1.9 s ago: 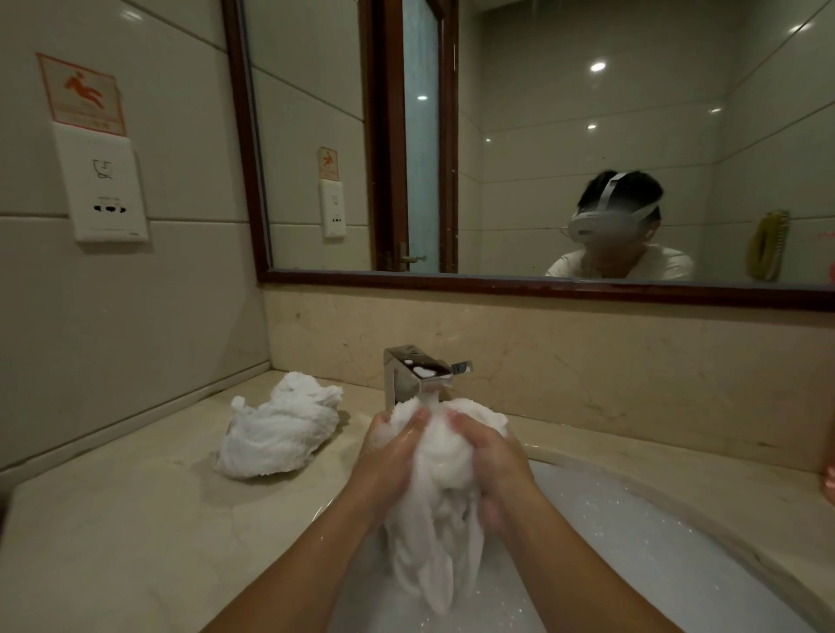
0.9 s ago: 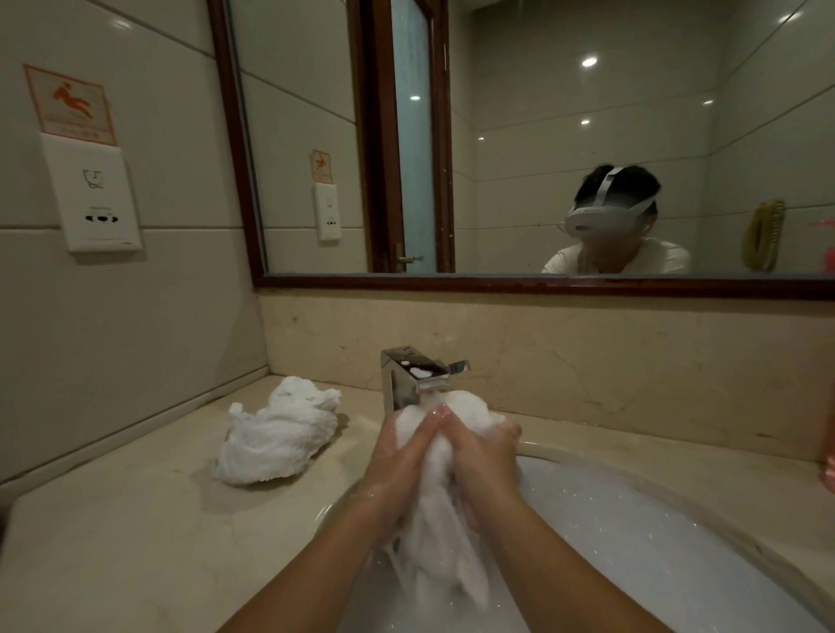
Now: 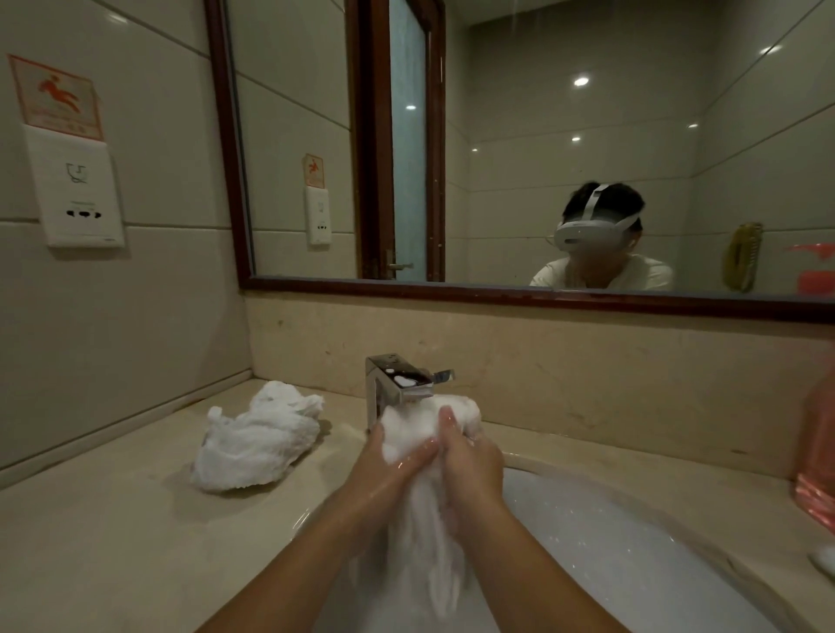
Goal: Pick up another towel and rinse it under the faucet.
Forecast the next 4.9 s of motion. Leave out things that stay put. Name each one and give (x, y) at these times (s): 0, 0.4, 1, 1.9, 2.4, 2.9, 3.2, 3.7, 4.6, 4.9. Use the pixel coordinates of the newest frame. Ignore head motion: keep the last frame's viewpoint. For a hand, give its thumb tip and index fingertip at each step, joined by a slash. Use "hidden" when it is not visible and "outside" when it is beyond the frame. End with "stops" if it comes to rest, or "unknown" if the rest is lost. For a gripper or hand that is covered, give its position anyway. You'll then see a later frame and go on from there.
wet white towel: (425, 493) (410, 499) (415, 496) (417, 487) (424, 446) (422, 426) (425, 459) (416, 461) (421, 452) (421, 468)
left hand: (438, 429)/(411, 412) (394, 402)/(393, 411) (415, 410)/(422, 428) (406, 417)/(420, 444) (414, 413)/(407, 416) (413, 419)/(408, 433) (395, 399)/(384, 428) (390, 392)/(406, 419) (413, 409)/(412, 418) (408, 408)/(414, 423)
right hand: (442, 407)/(437, 416) (401, 418)/(408, 421) (421, 418)/(421, 411) (423, 405)/(429, 412) (442, 415)/(455, 427) (449, 405)/(436, 419) (453, 410)/(471, 434) (428, 414)/(439, 424) (435, 391)/(443, 428) (402, 408)/(444, 405)

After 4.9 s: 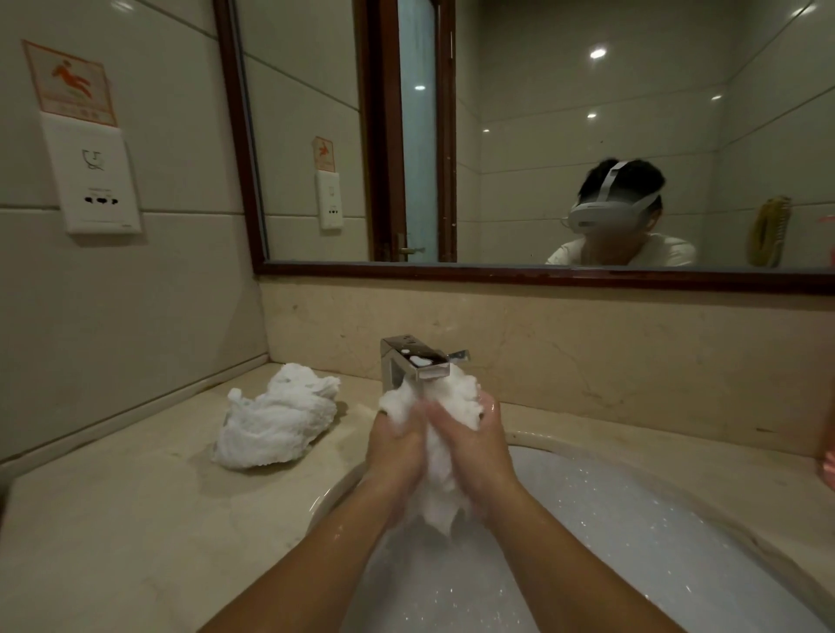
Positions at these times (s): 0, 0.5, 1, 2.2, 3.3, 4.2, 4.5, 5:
wet white towel: (438, 446) (425, 433) (439, 407) (436, 418) (436, 428) (440, 423) (439, 423) (435, 418)
left hand: (424, 388)/(430, 403) (378, 377)/(397, 397) (446, 389)/(452, 394) (415, 381)/(397, 408) (411, 396)/(429, 411) (434, 382)/(424, 392) (420, 380)/(420, 396) (413, 386)/(412, 393)
right hand: (419, 387)/(459, 385) (444, 395)/(467, 403) (451, 388)/(459, 395) (460, 391)/(476, 413) (429, 398)/(470, 400) (439, 391)/(464, 383) (446, 402)/(463, 380) (455, 402)/(468, 388)

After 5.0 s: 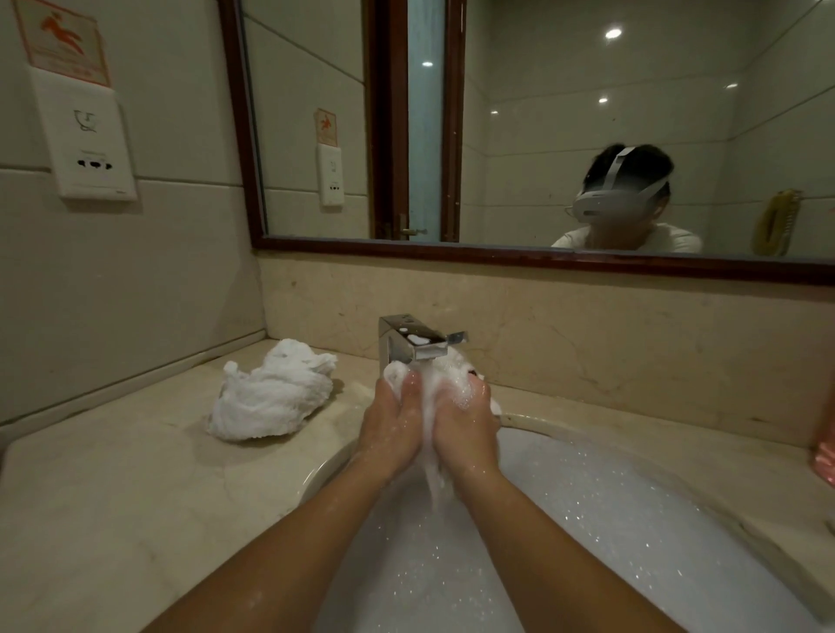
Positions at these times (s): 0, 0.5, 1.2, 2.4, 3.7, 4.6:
wet white towel: (431, 398) (431, 407) (426, 393) (434, 431) (436, 440) (421, 446)
left hand: (409, 365)/(408, 373) (407, 368)/(400, 374) (416, 366)/(422, 378) (406, 373)/(425, 396) (419, 361)/(412, 377) (409, 372)/(414, 367)
right hand: (451, 382)/(465, 369) (452, 381)/(468, 371) (431, 363)/(462, 351) (443, 388)/(437, 396) (449, 398)/(440, 373) (433, 374)/(441, 361)

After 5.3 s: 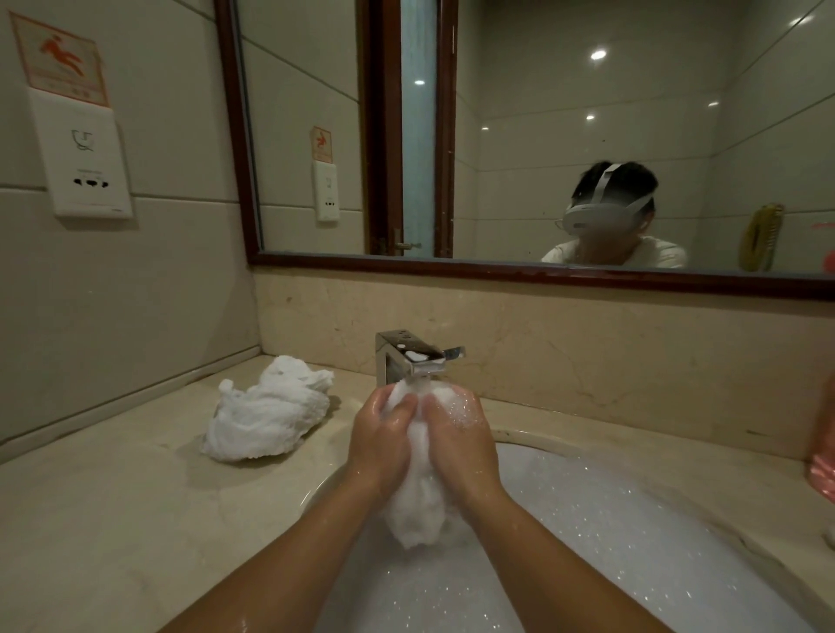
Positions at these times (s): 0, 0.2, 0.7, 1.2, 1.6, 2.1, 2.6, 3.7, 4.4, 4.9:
wet white towel: (419, 463) (418, 465) (429, 478) (426, 468) (430, 473) (424, 457) (431, 464) (436, 466) (422, 449) (425, 438)
left hand: (411, 388)/(407, 379) (412, 391)/(407, 381) (436, 386)/(438, 405) (417, 389)/(426, 405) (415, 380)/(419, 394) (399, 379)/(424, 404) (416, 386)/(408, 395) (460, 409)/(456, 442) (404, 381)/(384, 393) (404, 375)/(422, 407)
right hand: (431, 390)/(439, 382) (432, 390)/(438, 382) (456, 388)/(459, 383) (451, 388)/(447, 376) (458, 377)/(439, 406) (412, 377)/(457, 386) (450, 398)/(444, 407) (475, 380)/(464, 383) (461, 388)/(451, 389) (411, 412)/(451, 377)

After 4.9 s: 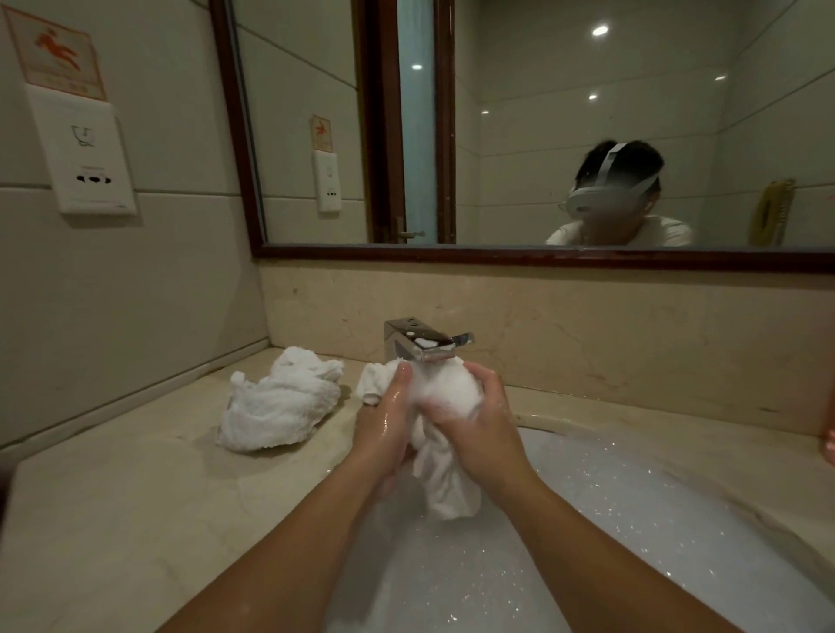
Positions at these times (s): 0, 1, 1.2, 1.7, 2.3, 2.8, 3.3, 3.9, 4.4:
wet white towel: (437, 424) (452, 417) (448, 409) (457, 417) (437, 405) (451, 425) (435, 426) (433, 433) (444, 421)
left hand: (414, 362)/(433, 394) (422, 355)/(441, 383) (427, 366)/(431, 395) (438, 361)/(429, 394) (407, 380)/(411, 383) (454, 389)/(413, 392) (402, 367)/(408, 378) (412, 376)/(409, 388) (428, 374)/(433, 369)
right hand: (422, 399)/(461, 363) (500, 380)/(475, 400) (471, 364)/(461, 382) (511, 371)/(506, 385) (477, 369)/(459, 365) (481, 367)/(473, 365) (479, 370)/(474, 368) (467, 377)/(462, 373) (478, 370)/(485, 362)

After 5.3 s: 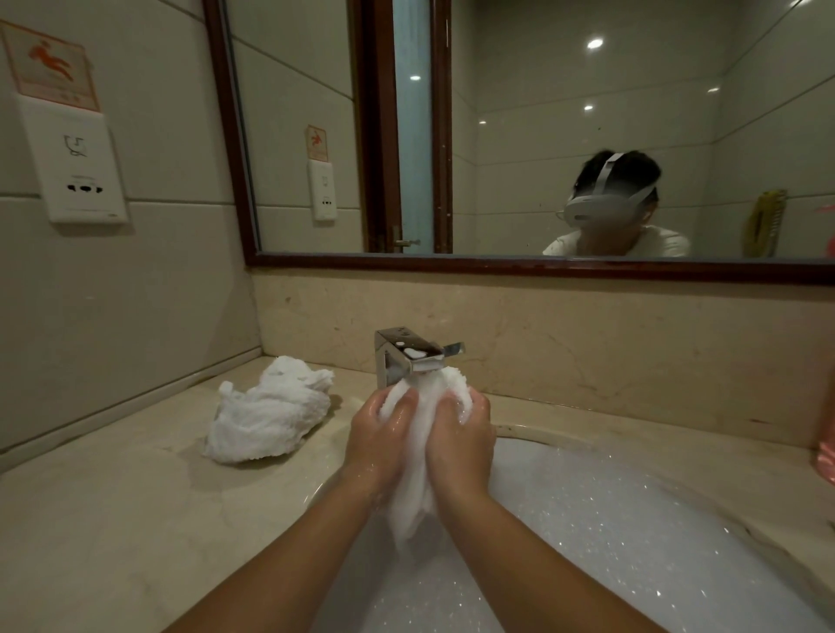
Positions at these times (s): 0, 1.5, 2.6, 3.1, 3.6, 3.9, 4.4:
wet white towel: (417, 444) (410, 451) (422, 450) (422, 450) (422, 448) (430, 451) (434, 456)
left hand: (408, 384)/(413, 381) (385, 379)/(401, 389) (402, 381)/(419, 394) (403, 382)/(416, 385) (407, 377)/(414, 379) (413, 389)/(423, 395) (419, 384)/(431, 406)
right hand: (456, 390)/(464, 376) (440, 391)/(430, 399) (465, 383)/(462, 399) (461, 381)/(456, 398) (453, 392)/(450, 391) (458, 399)/(464, 398) (467, 406)/(468, 409)

